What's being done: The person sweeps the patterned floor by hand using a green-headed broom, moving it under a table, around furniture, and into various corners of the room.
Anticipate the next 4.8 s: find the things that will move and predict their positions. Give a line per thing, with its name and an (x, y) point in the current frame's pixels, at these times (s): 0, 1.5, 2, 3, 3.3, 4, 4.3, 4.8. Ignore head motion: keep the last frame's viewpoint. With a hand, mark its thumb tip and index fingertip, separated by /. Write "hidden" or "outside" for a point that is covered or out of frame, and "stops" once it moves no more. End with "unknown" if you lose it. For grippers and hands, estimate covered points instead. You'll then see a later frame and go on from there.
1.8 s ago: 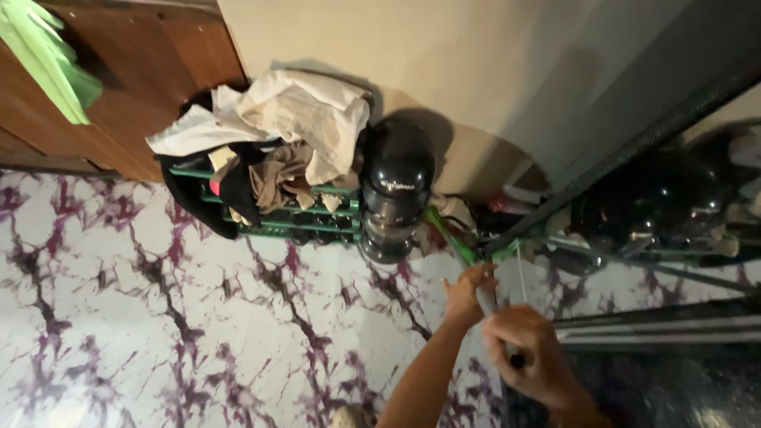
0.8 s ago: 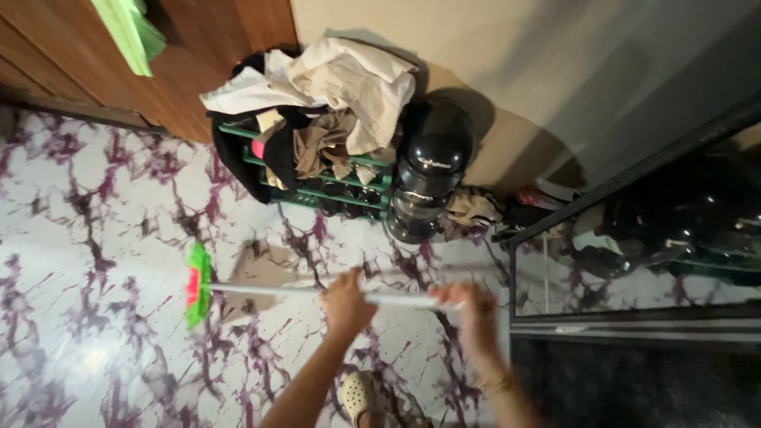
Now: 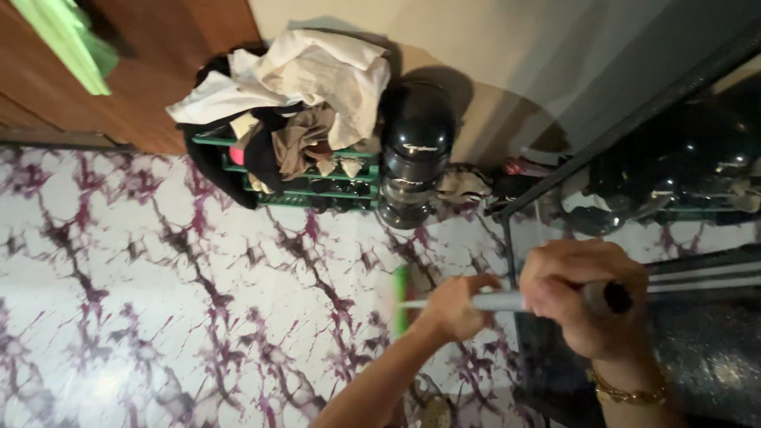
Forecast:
green-headed broom with gray handle: (434, 304) (382, 281) (247, 258) (297, 148) (243, 151) (196, 164) (269, 234) (127, 230)
left hand: (487, 307)/(491, 294) (428, 266)/(433, 246) (304, 256)/(295, 233) (357, 146)/(357, 133) (296, 148)/(290, 133) (182, 128)/(178, 134) (246, 225)/(243, 239) (100, 191)/(59, 193)
right hand: (527, 284)/(541, 310) (440, 237)/(453, 249) (329, 240)/(330, 250) (285, 59)/(302, 71) (278, 74)/(289, 92) (12, 27)/(58, 52) (144, 204)/(160, 201) unknown

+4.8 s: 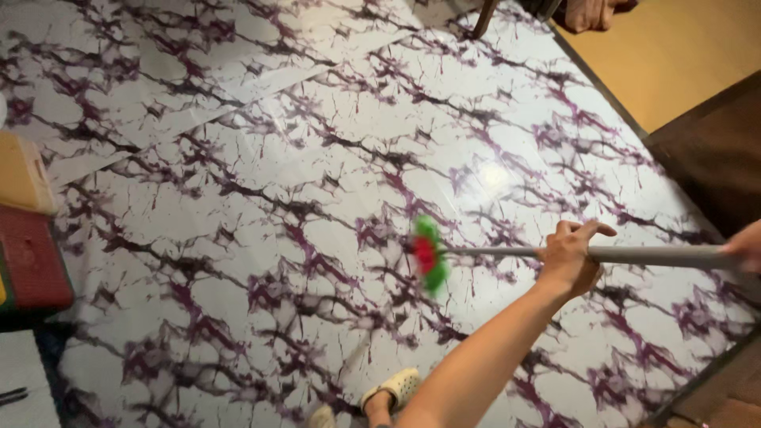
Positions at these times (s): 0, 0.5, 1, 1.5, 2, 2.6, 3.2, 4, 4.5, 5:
green-headed broom with gray handle: (529, 252) (421, 255) (307, 313) (510, 162) (375, 162) (497, 125) (631, 191) (527, 267) (561, 324) outside
left hand: (582, 264)/(602, 239) (505, 259)/(504, 238) (363, 296)/(356, 294) (559, 184)/(567, 166) (427, 166)/(426, 163) (532, 142)/(543, 127) (677, 276)/(690, 266) (504, 334)/(529, 353) (549, 417)/(582, 414) outside

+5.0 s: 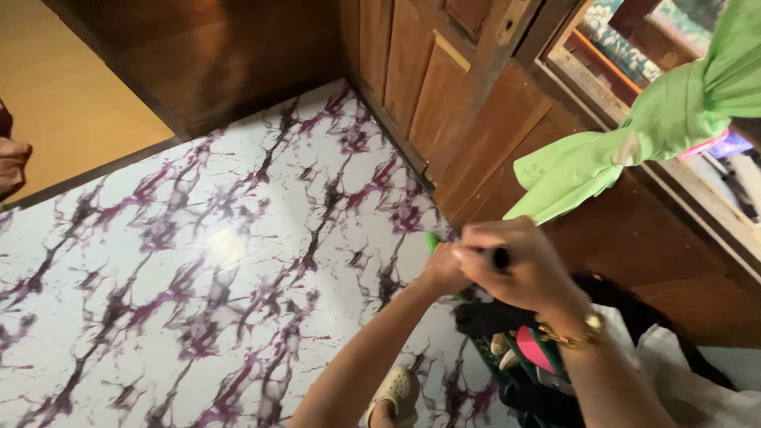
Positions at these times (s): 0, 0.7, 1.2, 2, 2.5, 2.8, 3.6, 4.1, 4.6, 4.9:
green-headed broom with gray handle: (458, 264) (384, 196) (411, 171) (272, 101) (270, 62) (224, 39) (250, 1) (270, 9) outside (224, 12)
left hand: (483, 270)/(486, 255) (443, 210)/(438, 192) (447, 191)/(453, 185) (358, 117)/(348, 122) (328, 88)/(336, 75) (282, 60)/(277, 45) (303, 26)/(309, 8) (314, 11)/(313, 11) (313, 20)/(324, 5) (269, 35)/(275, 17)
right hand: (461, 252)/(482, 267) (541, 142)/(528, 172) (408, 108)/(424, 133) outside/(336, 22) outside outside/(298, 0) outside outside outside outside

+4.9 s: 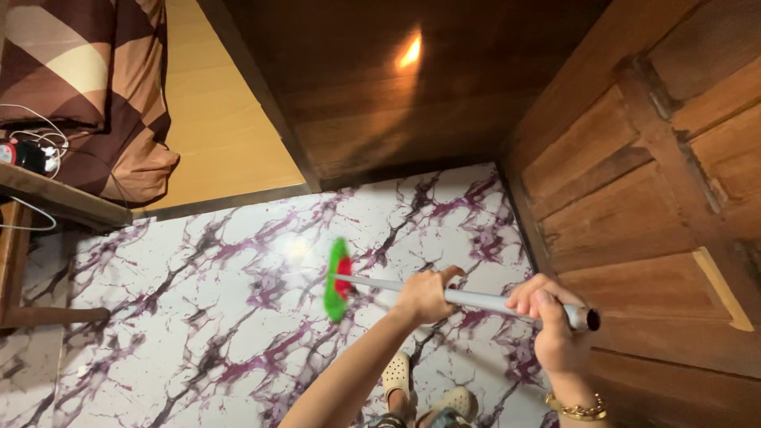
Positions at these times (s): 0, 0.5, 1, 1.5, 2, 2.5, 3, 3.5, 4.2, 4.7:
green-headed broom with gray handle: (401, 287) (555, 271) (494, 290) (457, 262) (436, 205) (381, 197) (473, 92) (373, 125) (425, 38) (281, 106)
left hand: (448, 301)/(461, 271) (626, 286)/(638, 251) (541, 303)/(555, 280) (531, 271)/(525, 227) (486, 217)/(498, 182) (433, 198)/(421, 163) (505, 101)/(503, 83) (409, 131)/(402, 114) (447, 54)/(448, 45) (324, 109)/(318, 97)
right hand: (541, 293)/(538, 318) outside (662, 276)/(654, 308) (678, 238)/(656, 277) (521, 143)/(521, 169) (481, 113)/(473, 136) (491, 14)/(499, 27) (450, 47)/(456, 66) outside (335, 17)/(344, 34)

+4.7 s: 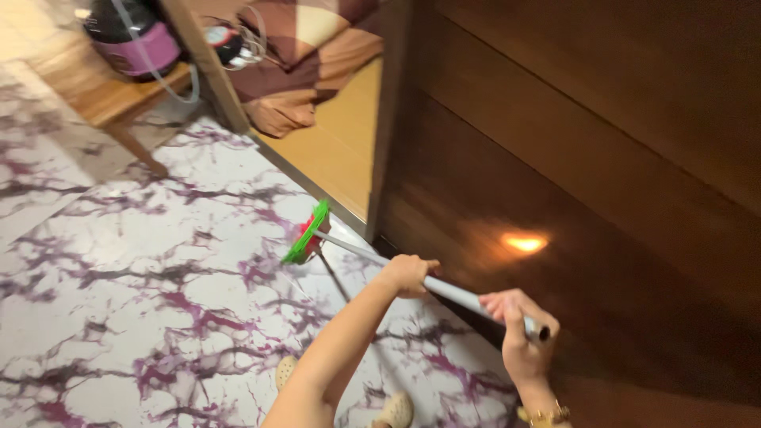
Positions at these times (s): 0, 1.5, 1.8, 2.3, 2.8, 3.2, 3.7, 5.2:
green-headed broom with gray handle: (384, 262) (353, 186) (312, 248) (273, 301) (373, 184) (299, 248) (253, 303) (137, 337)
left hand: (429, 290)/(441, 270) (404, 187)/(399, 169) (389, 225)/(372, 192) (322, 272)/(326, 254) (400, 181)/(404, 176) (381, 208)/(369, 192) (293, 280)/(302, 252) (204, 311)/(208, 293)
right hand: (510, 297)/(500, 317) (376, 181)/(381, 191) (404, 140)/(398, 161) (346, 172)/(345, 195) (362, 181)/(362, 180) (390, 127)/(388, 143) (320, 204)/(318, 221) (220, 261)/(222, 272)

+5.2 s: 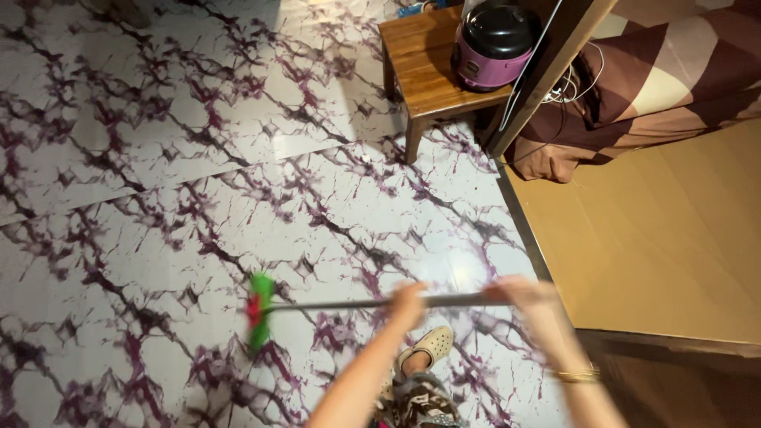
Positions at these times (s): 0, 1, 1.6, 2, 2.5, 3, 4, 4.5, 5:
green-headed broom with gray handle: (380, 303) (391, 134) (539, 141) (519, 105) (463, 104) (603, 131) (584, 161) (515, 146) (454, 178)
left hand: (422, 301)/(430, 285) (427, 164)/(444, 142) (573, 194)/(600, 183) (583, 131)/(604, 114) (478, 153)/(495, 143) (633, 181)/(666, 156) (616, 226)/(634, 226) (584, 185)/(593, 169) (487, 201)/(497, 189)
right hand: (507, 285)/(495, 293) (505, 97)/(491, 113) (649, 125)/(625, 146) (637, 77)/(618, 92) (543, 112)/(528, 125) (712, 108)/(691, 132) (654, 125)/(628, 146) (740, 108)/(711, 122) (570, 145)/(554, 160)

